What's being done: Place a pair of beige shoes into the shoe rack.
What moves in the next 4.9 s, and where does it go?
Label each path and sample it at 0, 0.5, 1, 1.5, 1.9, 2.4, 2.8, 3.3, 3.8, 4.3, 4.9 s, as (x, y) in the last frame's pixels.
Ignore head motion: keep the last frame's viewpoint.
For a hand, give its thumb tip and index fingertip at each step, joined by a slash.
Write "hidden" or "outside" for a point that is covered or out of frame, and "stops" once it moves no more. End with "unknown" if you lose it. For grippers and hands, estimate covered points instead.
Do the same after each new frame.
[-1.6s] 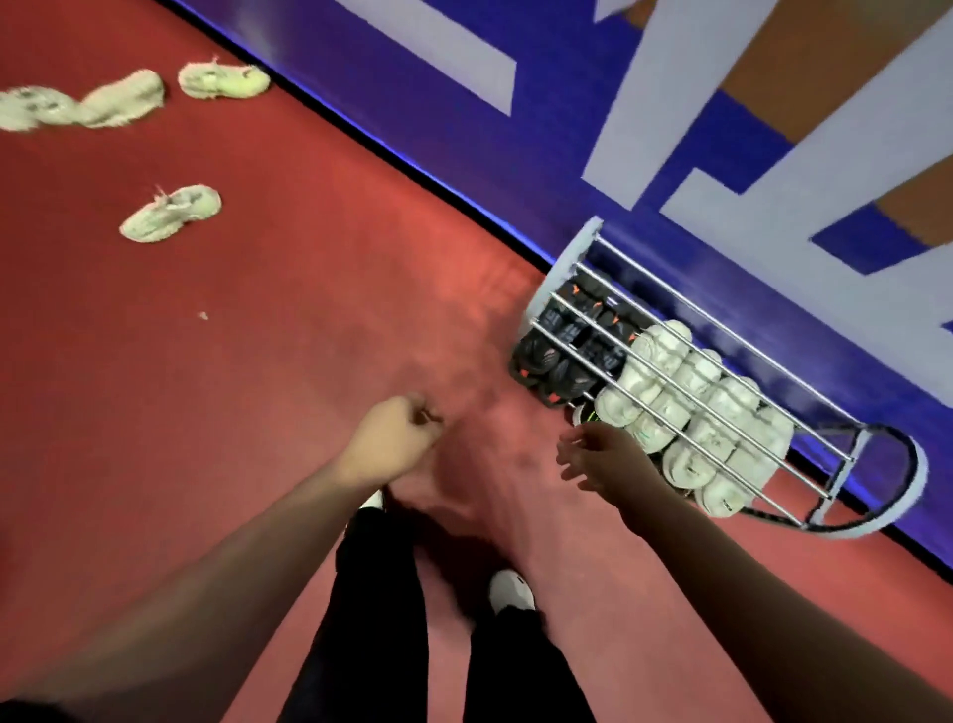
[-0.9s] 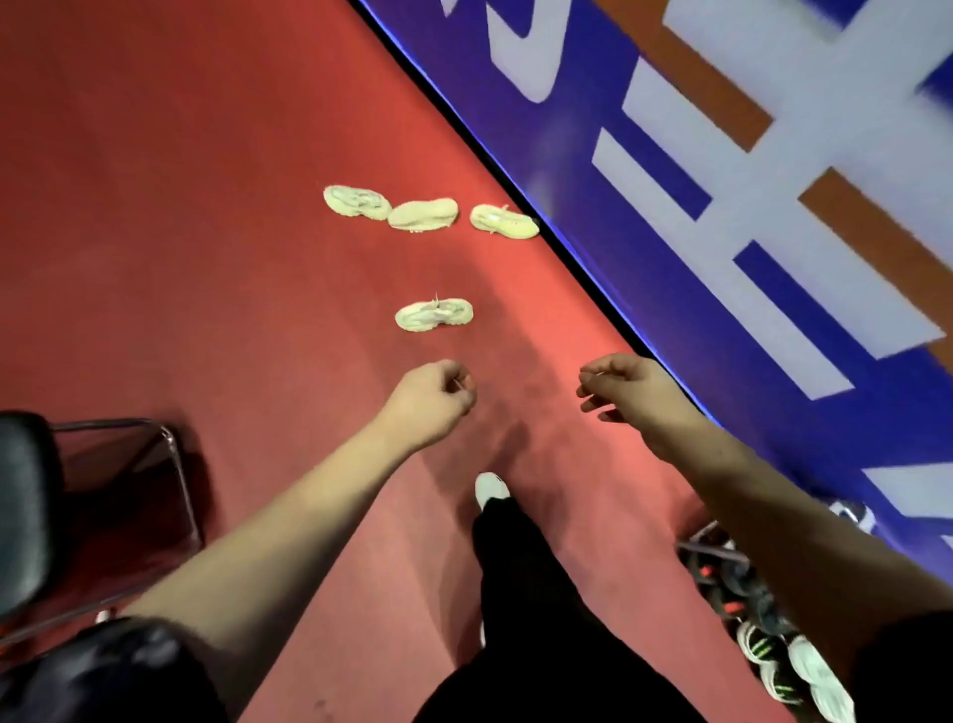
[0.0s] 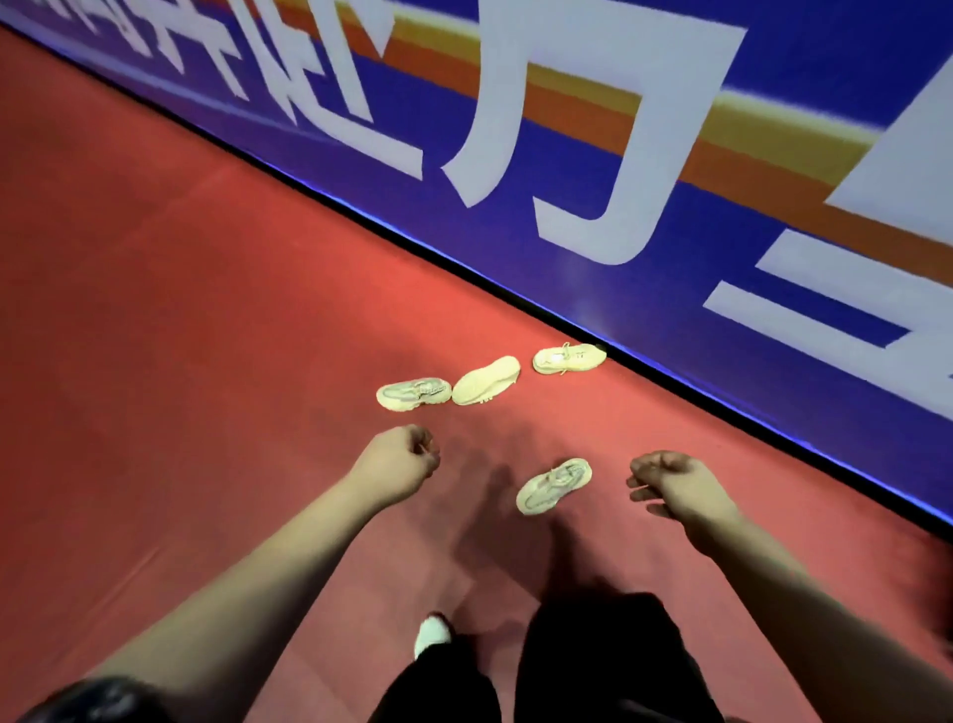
beige sneaker with grey and pink panels: (414, 394) (414, 394) (414, 394) (414, 394) (414, 394) (412, 388) (468, 406) (472, 431) (468, 437) (472, 461) (488, 437)
beige sneaker with grey and pink panels: (554, 486) (554, 486) (554, 486) (554, 486) (554, 486) (554, 486) (554, 486) (552, 490) (529, 476) (528, 498) (536, 503)
left hand: (425, 460)/(435, 463) (408, 374)/(409, 377) (394, 341)/(397, 347) (393, 369)/(392, 373) (392, 400)/(393, 399) (438, 390)/(434, 386) (469, 406)/(473, 407) (467, 459)/(473, 460) (461, 440)/(462, 441) (461, 448)/(459, 445) (483, 423)/(479, 421)
right hand: (636, 468)/(630, 470) (565, 444)/(563, 449) (511, 402)/(509, 404) (457, 411)/(457, 411) (452, 449)/(451, 451) (501, 481)/(498, 481) (526, 492)/(523, 499) (548, 493)/(548, 510) (542, 477)/(543, 478) (509, 512)/(504, 515) (505, 516)/(510, 512)

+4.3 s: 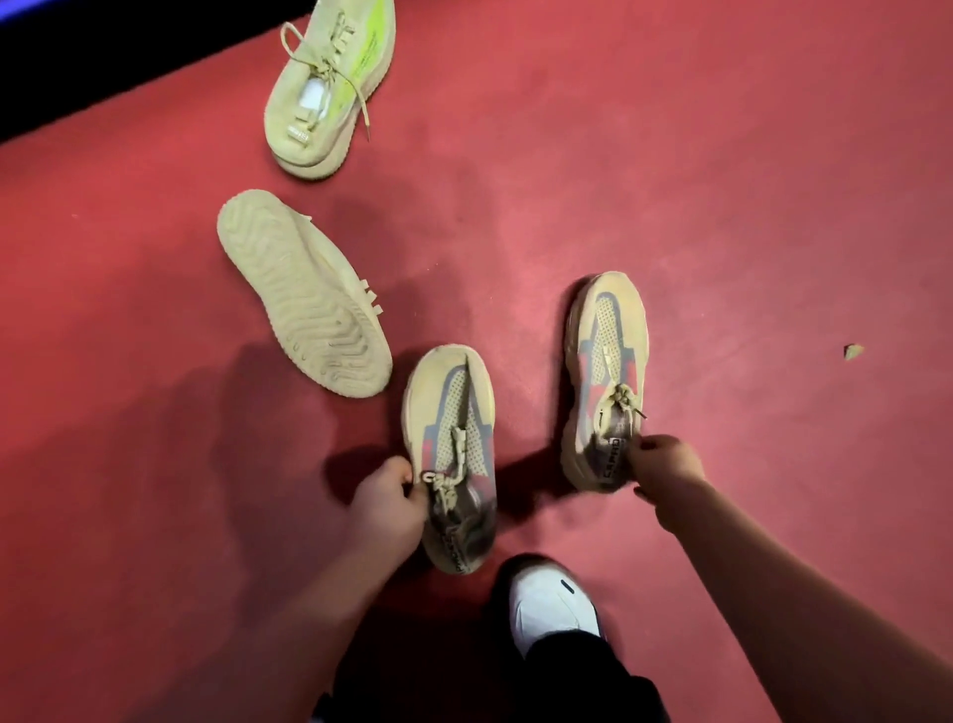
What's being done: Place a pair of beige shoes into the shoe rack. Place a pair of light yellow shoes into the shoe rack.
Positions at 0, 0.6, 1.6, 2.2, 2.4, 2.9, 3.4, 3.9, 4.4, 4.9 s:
beige sneaker with grey and pink panels: (451, 455) (598, 487) hidden hidden hidden hidden hidden outside outside outside
beige sneaker with grey and pink panels: (606, 380) outside hidden hidden hidden hidden hidden outside outside outside
left hand: (418, 483)/(411, 488) (523, 538)/(499, 564) unknown
right hand: (621, 443)/(616, 454) outside unknown

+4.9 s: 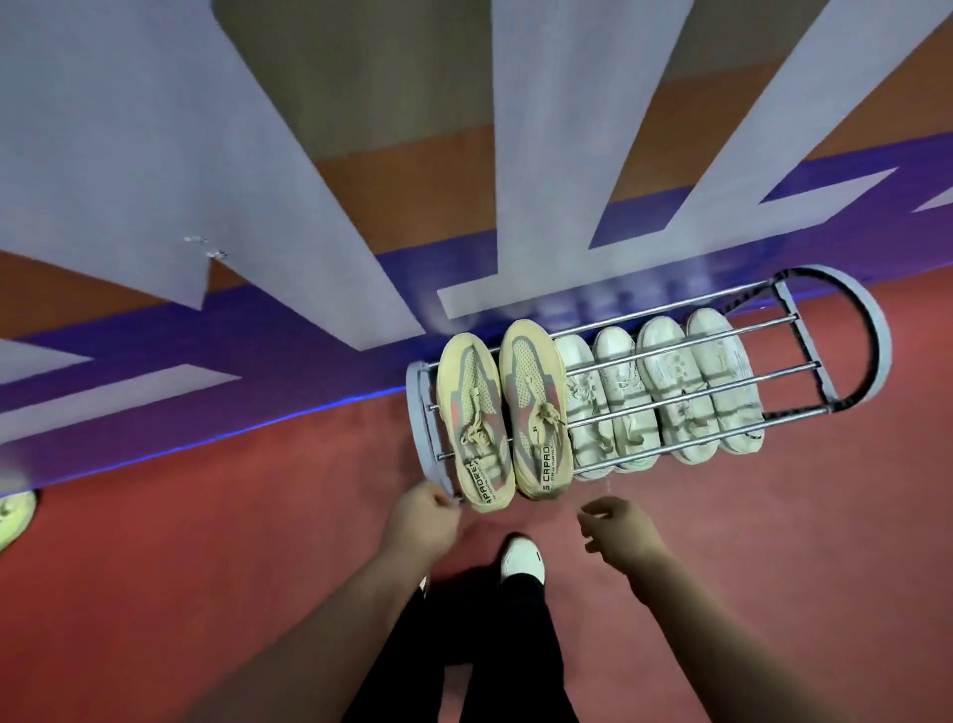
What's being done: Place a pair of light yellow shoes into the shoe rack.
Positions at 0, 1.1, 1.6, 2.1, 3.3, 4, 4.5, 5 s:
light yellow sneaker with neon stripe and laces: (13, 517) (13, 517) (13, 517) (13, 517) (7, 536) outside outside outside
right hand: (581, 520)/(579, 518) outside outside outside outside outside outside outside

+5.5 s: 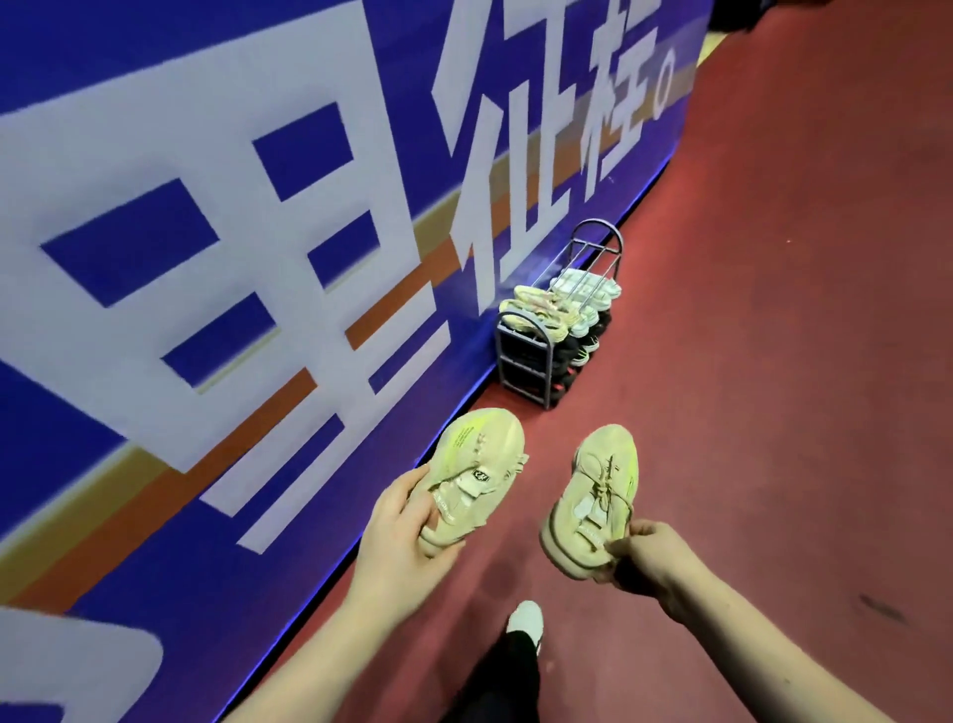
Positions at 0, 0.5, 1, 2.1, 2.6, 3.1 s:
light yellow sneaker with round tongue logo: (471, 477) (573, 294) (619, 219) (566, 234) (561, 269) (563, 266)
light yellow sneaker with neon stripe and laces: (593, 501) (687, 333) (712, 221) (592, 226) (578, 250) (574, 256)
left hand: (463, 539)/(452, 489) (573, 329)/(550, 313) (625, 236)/(605, 231) (577, 248)/(574, 254) (577, 286)/(574, 290) (582, 276)/(580, 279)
right hand: (614, 554)/(608, 541) (718, 390)/(705, 386) (738, 257)/(729, 257) (612, 240)/(616, 239) (600, 265)/(601, 260) (609, 264)/(608, 271)

